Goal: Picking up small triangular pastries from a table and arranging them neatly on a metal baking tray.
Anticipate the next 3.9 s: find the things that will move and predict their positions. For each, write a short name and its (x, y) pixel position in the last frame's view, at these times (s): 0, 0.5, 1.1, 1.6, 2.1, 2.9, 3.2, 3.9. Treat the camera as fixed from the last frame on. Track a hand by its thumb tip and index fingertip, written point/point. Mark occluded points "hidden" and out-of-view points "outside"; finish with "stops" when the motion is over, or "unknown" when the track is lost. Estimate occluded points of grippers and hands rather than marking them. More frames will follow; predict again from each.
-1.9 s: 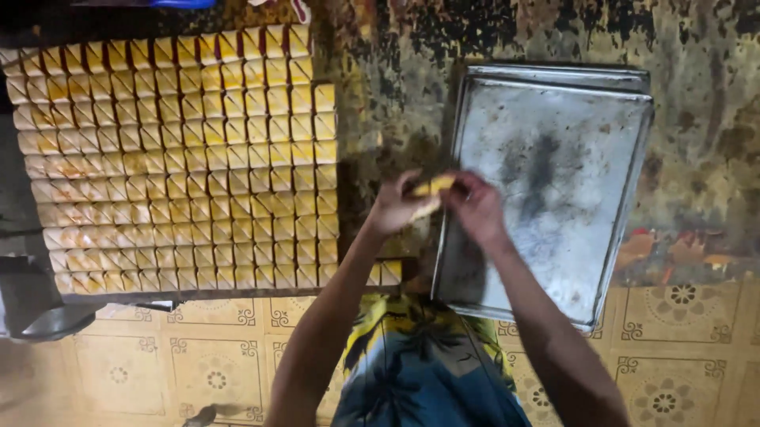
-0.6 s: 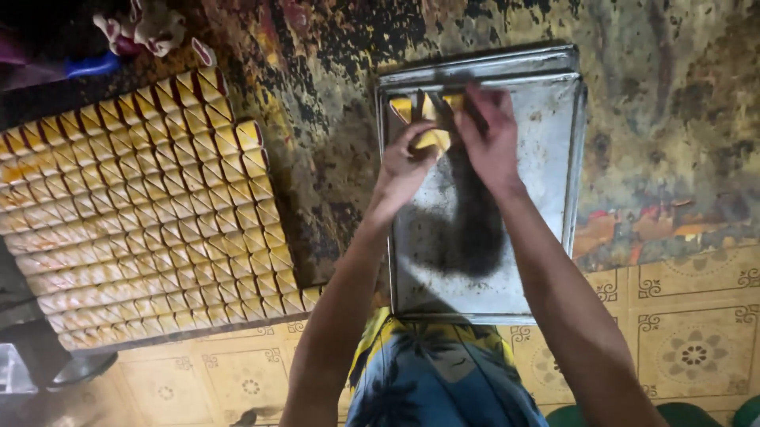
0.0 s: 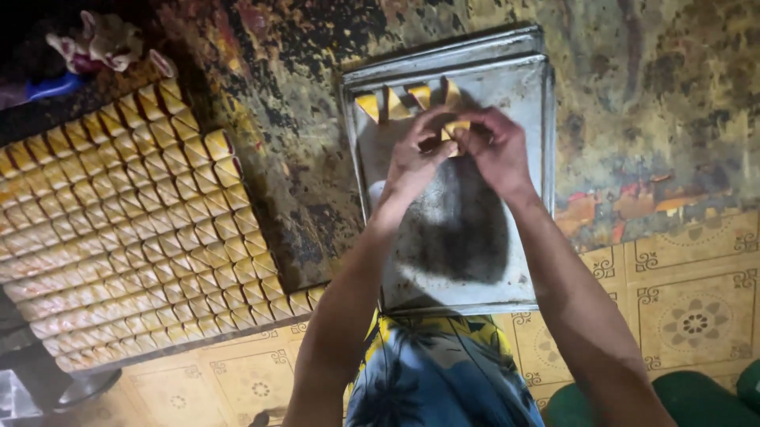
triangular pastry: (456, 128) (480, 92) stops
triangular pastry: hidden (458, 126) (503, 89) stops
triangular pastry: hidden hidden hidden hidden (357, 234) (376, 146) stops
triangular pastry: hidden hidden hidden hidden hidden (373, 182) (422, 158) (433, 142)
triangular pastry: hidden hidden hidden hidden hidden hidden (386, 188) (459, 147)
left hand: (453, 145)/(438, 112) (466, 124)/(448, 95) (305, 264)/(304, 264) (302, 318)/(293, 308) (356, 253)/(347, 224) (384, 191)/(372, 172) (407, 190)/(393, 169) (443, 194)/(440, 166)
right hand: (459, 128)/(458, 114) (480, 118)/(486, 97) (426, 226)/(423, 221) (298, 316)/(291, 300) (354, 246)/(352, 229) (386, 149)/(388, 133) (425, 163)/(422, 155) (439, 186)/(443, 164)

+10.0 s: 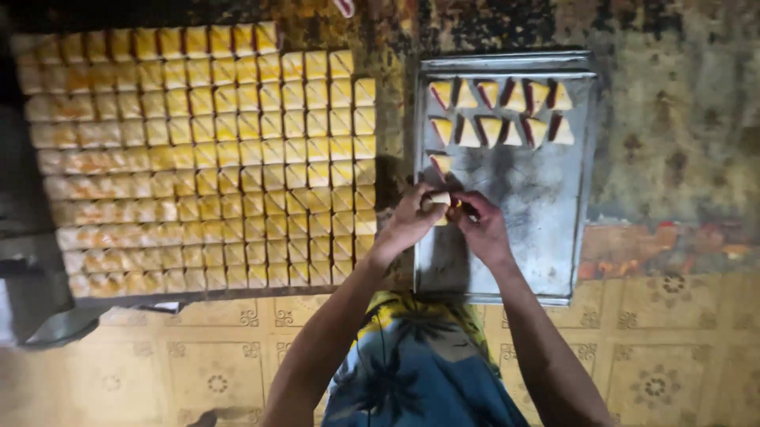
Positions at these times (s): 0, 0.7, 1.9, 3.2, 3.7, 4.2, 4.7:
triangular pastry: (441, 200) (468, 168) stops
triangular pastry: hidden (455, 202) (514, 169) stops
triangular pastry: hidden hidden (501, 204) (560, 166) stops
triangular pastry: hidden hidden hidden hidden (361, 102) (441, 197) (442, 198)
triangular pastry: hidden hidden hidden hidden hidden (409, 236) (465, 198)
left hand: (444, 206)/(438, 192) (464, 204)/(453, 186) (524, 212)/(511, 182) (288, 44)/(288, 38) (332, 93)/(326, 70) (406, 241)/(402, 222) (445, 241)/(426, 222)
right hand: (450, 208)/(452, 194) (504, 170)/(508, 165) (557, 162)/(566, 153) (299, 56)/(296, 36) (343, 98)/(357, 72) (437, 198)/(443, 185) (462, 207)/(465, 199)

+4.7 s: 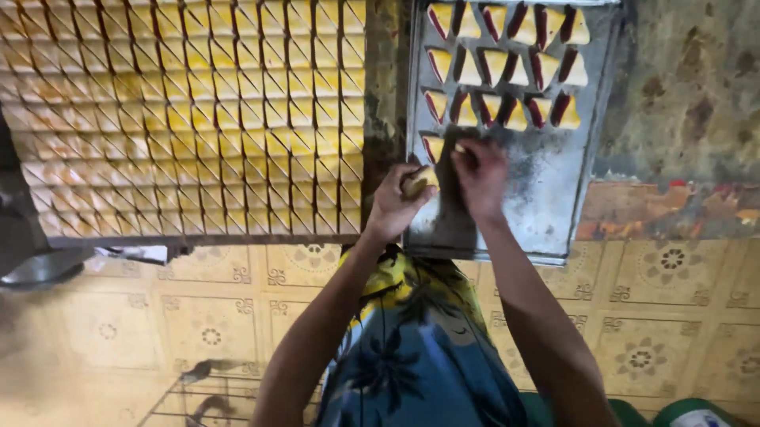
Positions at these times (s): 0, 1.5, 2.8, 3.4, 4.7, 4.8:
triangular pastry: (420, 179) (490, 149) stops
triangular pastry: hidden (499, 179) (560, 151) stops
triangular pastry: hidden hidden (348, 7) (429, 192) (431, 180) (431, 180)
triangular pastry: hidden hidden hidden (389, 212) (457, 185) (457, 185)
left hand: (434, 189)/(415, 170) (525, 189)/(510, 162) outside (382, 217)/(381, 197) (468, 230)/(467, 210) (483, 233)/(479, 208)
right hand: (455, 153)/(459, 143) (557, 163)/(571, 143) outside (427, 193)/(426, 177) (486, 211)/(492, 195) (482, 231)/(486, 220)

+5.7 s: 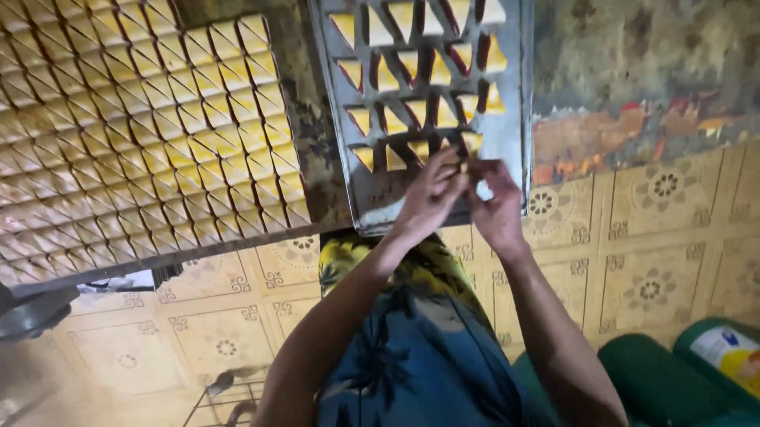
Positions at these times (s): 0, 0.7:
triangular pastry: (464, 168) (373, 95)
left hand: (467, 178)/(455, 149) (160, 36)/(160, 16)
right hand: (459, 175)/(461, 168) (200, 53)/(193, 36)

